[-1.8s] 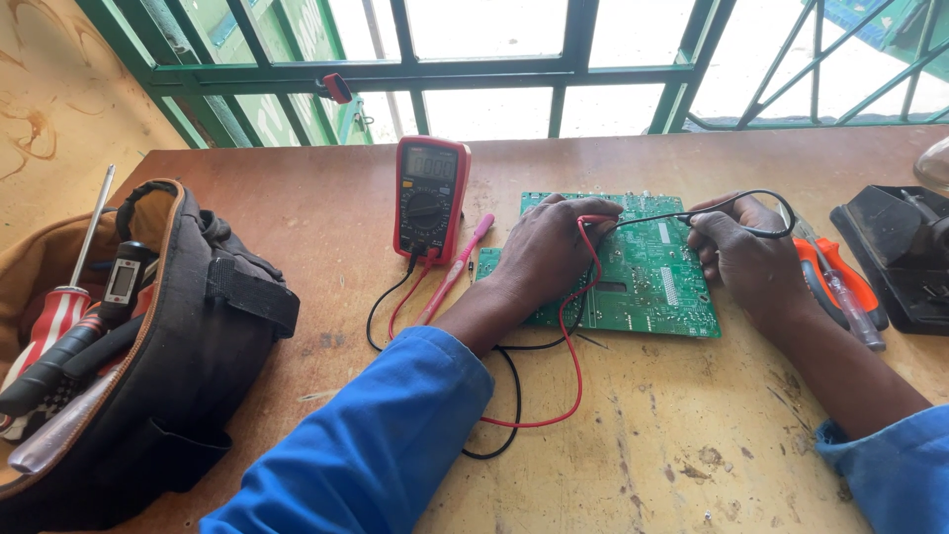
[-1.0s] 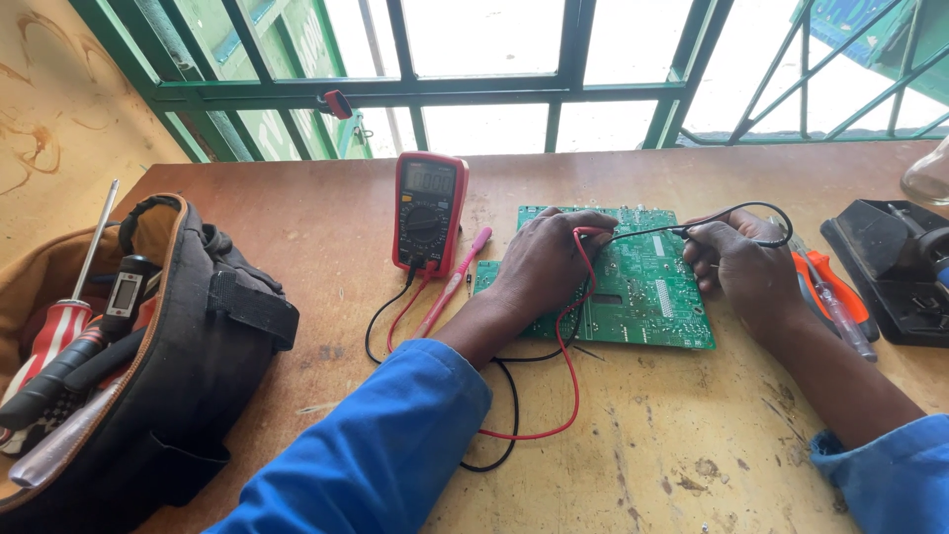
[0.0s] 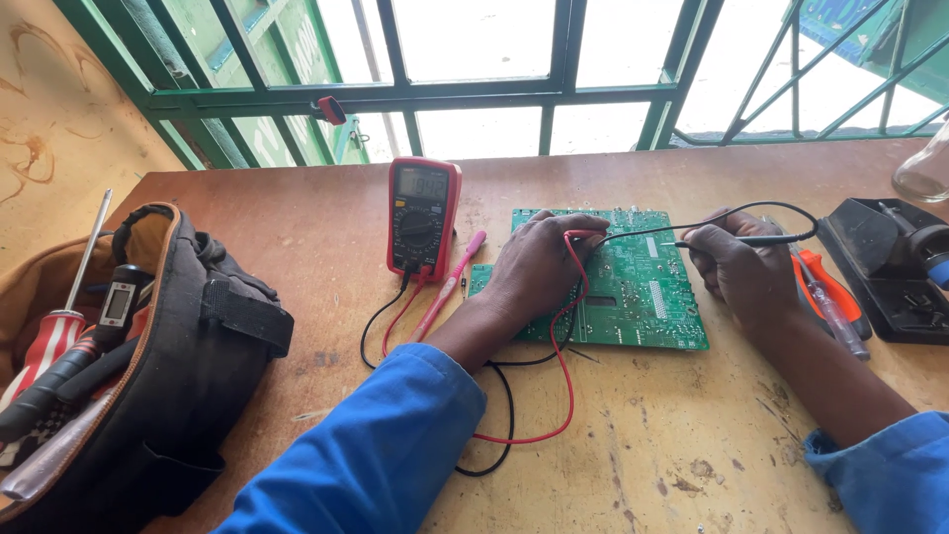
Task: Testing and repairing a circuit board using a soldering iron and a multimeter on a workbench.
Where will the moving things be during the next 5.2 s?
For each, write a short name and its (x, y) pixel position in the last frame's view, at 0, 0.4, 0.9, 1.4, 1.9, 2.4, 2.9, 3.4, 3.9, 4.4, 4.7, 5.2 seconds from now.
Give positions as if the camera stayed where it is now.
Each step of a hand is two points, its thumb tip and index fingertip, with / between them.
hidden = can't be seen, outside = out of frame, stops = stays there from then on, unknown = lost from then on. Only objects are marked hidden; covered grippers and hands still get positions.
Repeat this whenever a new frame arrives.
right hand: (688, 235)/(689, 243) (686, 244)/(684, 263) (680, 249)/(688, 268) (682, 249)/(688, 266) (682, 248)/(689, 267) (682, 248)/(688, 265) (682, 247)/(686, 263) (680, 249)/(685, 266) (683, 236)/(691, 248) (688, 233)/(678, 232) (684, 227)/(678, 232) (676, 234)/(676, 242)

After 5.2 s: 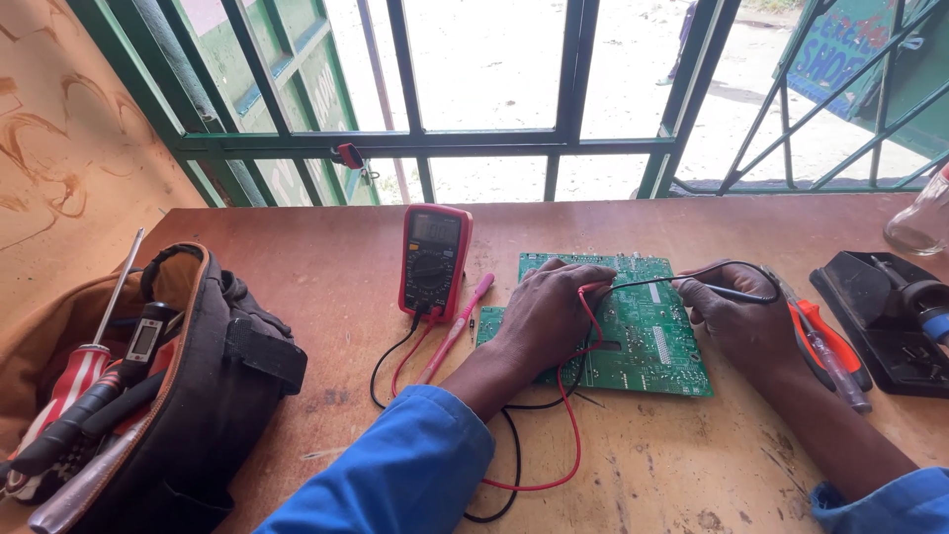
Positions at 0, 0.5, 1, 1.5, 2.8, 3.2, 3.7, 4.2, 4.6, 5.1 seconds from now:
right hand: (678, 281)/(678, 289) (676, 280)/(675, 288) (678, 281)/(677, 290) (676, 281)/(677, 293) (677, 280)/(677, 290) (677, 281)/(676, 289) (677, 280)/(677, 288) (676, 282)/(676, 289) (676, 281)/(676, 288) (695, 296)/(697, 306)

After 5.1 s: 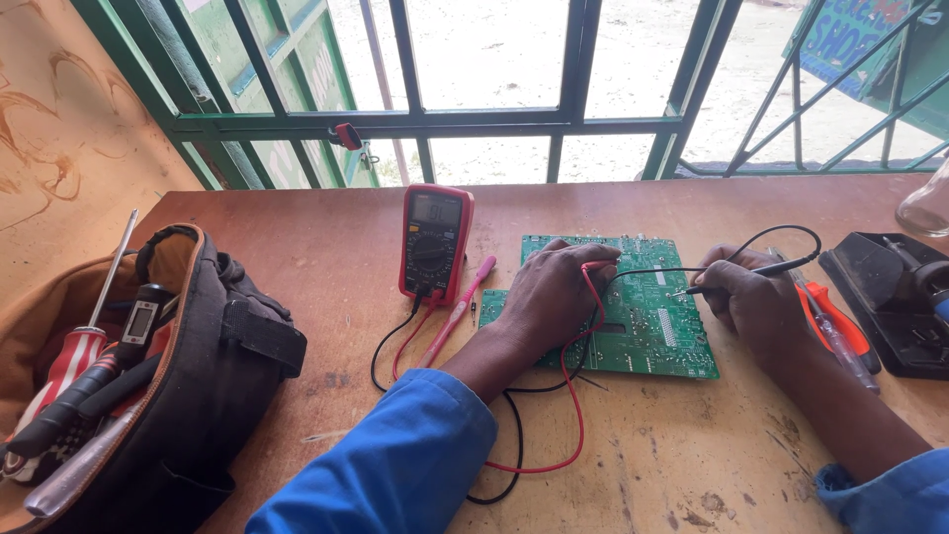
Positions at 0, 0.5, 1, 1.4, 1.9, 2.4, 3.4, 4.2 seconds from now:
right hand: (701, 279)/(703, 289) (694, 276)/(695, 285) (697, 276)/(698, 289) (699, 277)/(699, 290) (702, 274)/(684, 288) stops

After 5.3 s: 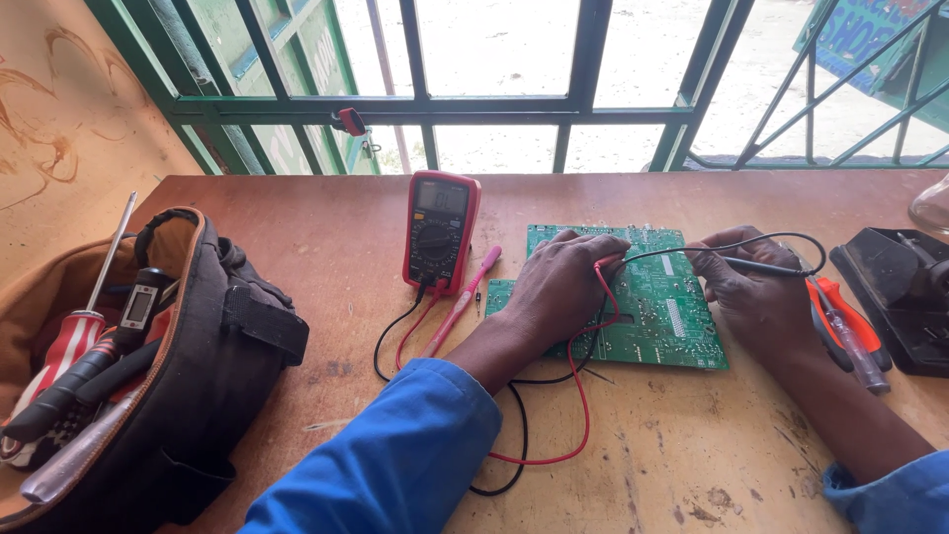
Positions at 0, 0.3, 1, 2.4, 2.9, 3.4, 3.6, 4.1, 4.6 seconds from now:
black multimeter probe: (744, 264) (735, 262) (724, 272) (722, 274) (721, 274) (721, 274) (721, 273) (722, 274) (761, 265)
right hand: (690, 246)/(699, 252) (699, 254)/(687, 243) (693, 261)/(682, 254) (689, 265)/(678, 256) (688, 269)/(680, 255) (687, 267)/(679, 254) (689, 268)/(678, 255) (689, 268)/(680, 257) (712, 268)/(706, 275)

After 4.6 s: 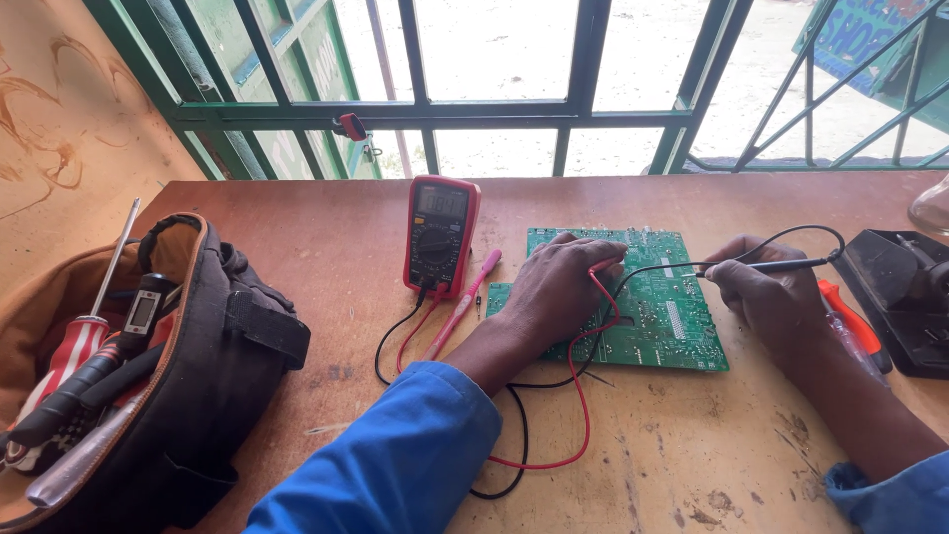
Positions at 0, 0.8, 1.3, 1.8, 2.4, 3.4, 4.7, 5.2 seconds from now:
black multimeter probe: (761, 267) (756, 271) (755, 270) (755, 269) (745, 265) stops
red multimeter probe: (603, 264) (605, 267) (606, 268) (607, 268) (607, 267) (605, 267) (640, 295) (639, 301)
left hand: (618, 269)/(626, 250) (621, 270)/(627, 251) (624, 270)/(627, 253) (623, 269)/(628, 254) (621, 266)/(627, 249) (620, 265)/(627, 249) (665, 303)/(671, 291) (662, 310)/(662, 298)

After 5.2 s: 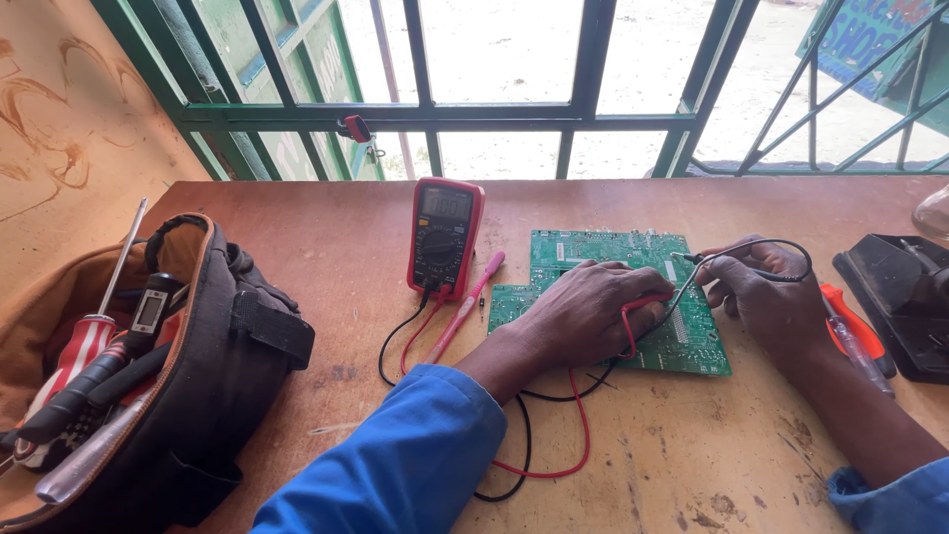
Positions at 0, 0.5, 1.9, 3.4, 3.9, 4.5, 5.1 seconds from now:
red multimeter probe: (642, 301) (640, 300) (641, 303) (641, 301) (643, 300) (642, 299) (624, 279)
left hand: (665, 310)/(665, 299) (657, 308)/(667, 296) (662, 310)/(669, 300) (662, 304)/(662, 306) (665, 310)/(663, 303) (663, 310)/(661, 303) (647, 280)/(651, 272)

